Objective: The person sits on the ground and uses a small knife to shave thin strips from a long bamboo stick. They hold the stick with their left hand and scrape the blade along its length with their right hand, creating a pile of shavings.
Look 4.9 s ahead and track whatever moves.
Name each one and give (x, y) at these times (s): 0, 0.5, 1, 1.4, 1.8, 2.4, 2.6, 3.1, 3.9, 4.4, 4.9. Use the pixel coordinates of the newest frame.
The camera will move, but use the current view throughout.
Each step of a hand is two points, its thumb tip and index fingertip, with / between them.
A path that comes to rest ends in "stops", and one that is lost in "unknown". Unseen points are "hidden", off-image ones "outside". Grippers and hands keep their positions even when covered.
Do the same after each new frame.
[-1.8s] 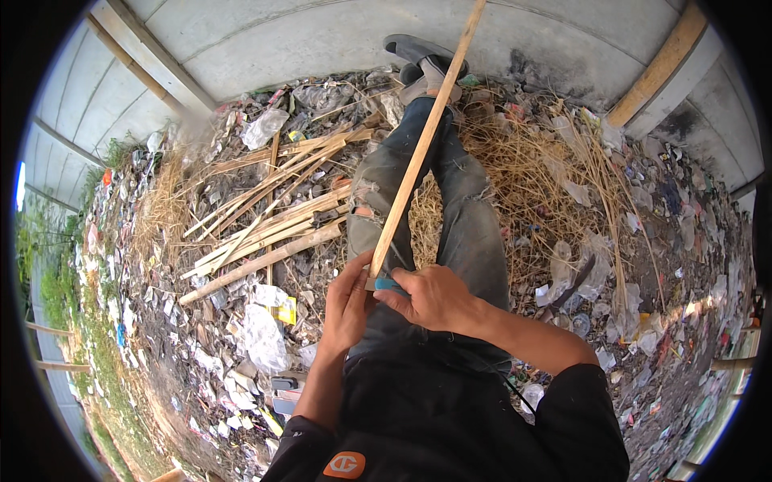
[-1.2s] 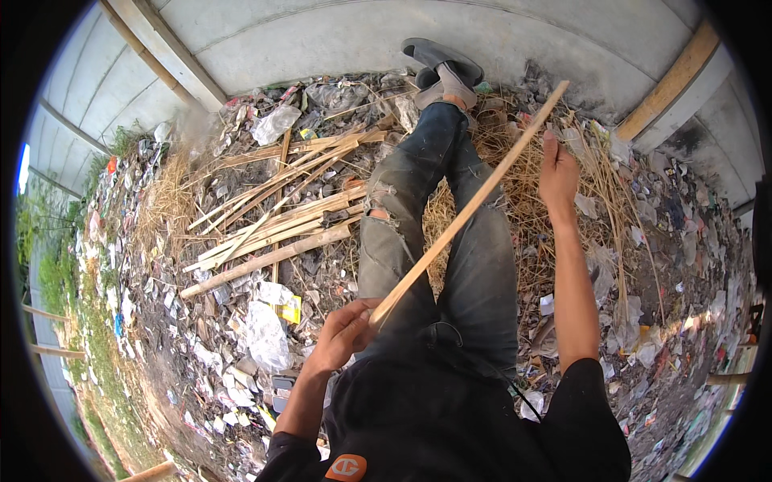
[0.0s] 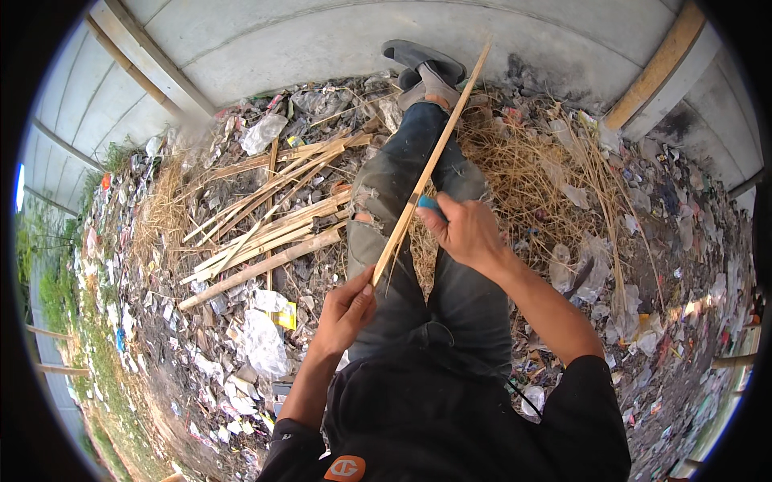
long flat bamboo stick: (422, 183) (402, 197) (393, 163) (387, 157) (440, 165) (429, 178) (414, 166) (421, 204) (433, 202) (415, 161) (443, 182)
small blue utility knife: (427, 204) (424, 209) (422, 213) (540, 134) (452, 168) (440, 172) (412, 199) (493, 119) (490, 161) (383, 264) (454, 180)
left hand: (370, 290)/(379, 269) (342, 319)/(356, 309) (360, 274)/(371, 260) (352, 273)/(366, 255) (390, 278)/(397, 255) (378, 286)/(371, 263) (371, 282)/(364, 260) (345, 309)/(342, 287) (356, 323)/(353, 302) (368, 278)/(361, 261) (379, 287)/(374, 262)
right hand: (426, 206)/(445, 210) (581, 132)/(576, 160) (423, 216)/(427, 204) (516, 129)/(525, 133) (421, 171)/(427, 178) (421, 193)/(441, 206) (407, 200)/(429, 210) (468, 131)/(473, 154) (472, 153)/(472, 173) (372, 271)/(398, 268) (446, 187)/(453, 209)

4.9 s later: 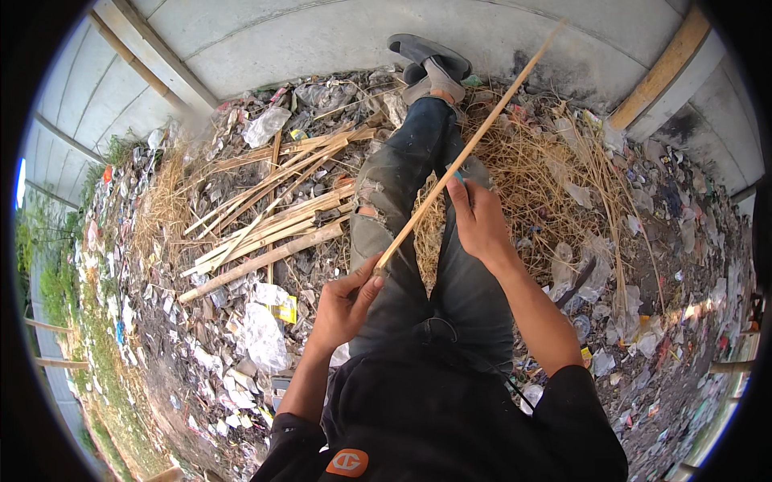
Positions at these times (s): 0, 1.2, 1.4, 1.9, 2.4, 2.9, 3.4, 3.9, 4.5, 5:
long flat bamboo stick: (446, 177) (445, 197) (456, 183) (426, 188) (425, 184) (416, 209) (414, 228) (441, 163) (433, 160) (415, 167)
small blue utility knife: (457, 176) (490, 138) (409, 250) (438, 228) (408, 232) (476, 150) (442, 199) (401, 255) (400, 252) (426, 188)
left hand: (380, 282)/(375, 257) (371, 305)/(365, 282) (377, 294)/(371, 271) (361, 305)/(357, 283) (357, 303)/(350, 281) (338, 317)/(336, 295) (321, 328)/(321, 308) (376, 275)/(368, 256) (384, 272)/(375, 256) (369, 272)/(356, 255)
right hand: (449, 183)/(455, 205) (476, 149)/(480, 172) (406, 245)/(423, 243) (431, 235)/(450, 239) (409, 221)/(431, 228) (458, 162)/(473, 180) (579, 117)/(567, 148) (398, 262)/(422, 257) (401, 255)/(427, 256) (411, 212)/(434, 213)

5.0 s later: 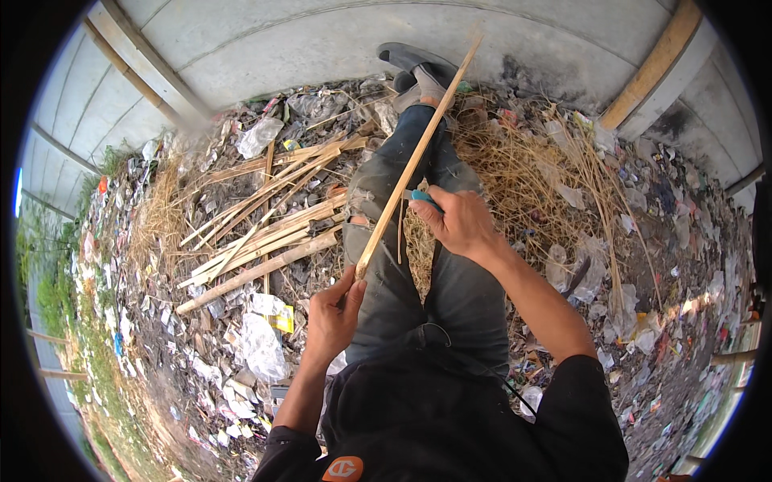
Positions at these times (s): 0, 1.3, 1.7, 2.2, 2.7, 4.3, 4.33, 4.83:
long flat bamboo stick: (407, 176) (427, 192) (422, 186) (421, 191) (396, 246) (444, 205) (449, 213) (464, 170)
small blue utility knife: (419, 196) (459, 163) (438, 181) (406, 227) hidden (508, 132) (506, 134) (466, 181)
left hand: (364, 281)/(351, 264) (368, 301)/(359, 285) (365, 297)/(360, 284) (346, 304)/(341, 289) (304, 338)/(302, 324) (373, 306)/(367, 290) (371, 314)/(365, 297) (388, 287)/(397, 293)
right hand: (404, 220)/(427, 220) (439, 185)/(447, 189) (424, 198)/(439, 201) (419, 214)/(435, 214) (590, 124)/(580, 148) (503, 143)/(507, 169) (524, 125)/(525, 156) (439, 187)/(440, 192)

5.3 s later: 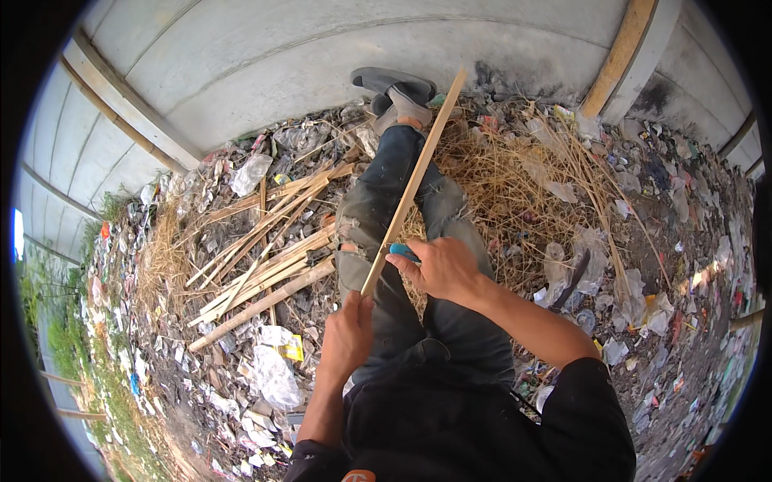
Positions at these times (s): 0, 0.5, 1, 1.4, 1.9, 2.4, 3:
long flat bamboo stick: (409, 194) (391, 191) (391, 200) (388, 207) (407, 199) (402, 172) (395, 176)
small blue utility knife: (401, 251) (379, 247) (366, 271) (409, 181) (474, 146) (392, 236) (364, 270)
left hand: (367, 301)/(362, 306) (353, 301)/(349, 311) (346, 310)/(341, 318) (340, 319)/(336, 325) (352, 320)/(353, 315) (357, 285)/(374, 280) (355, 286)/(369, 282)
right hand: (392, 259)/(414, 255) (370, 261)/(396, 258) (361, 279)/(385, 277) (407, 182)/(422, 187) (462, 142)/(455, 163) (371, 244)/(387, 245) (361, 277)/(375, 257)

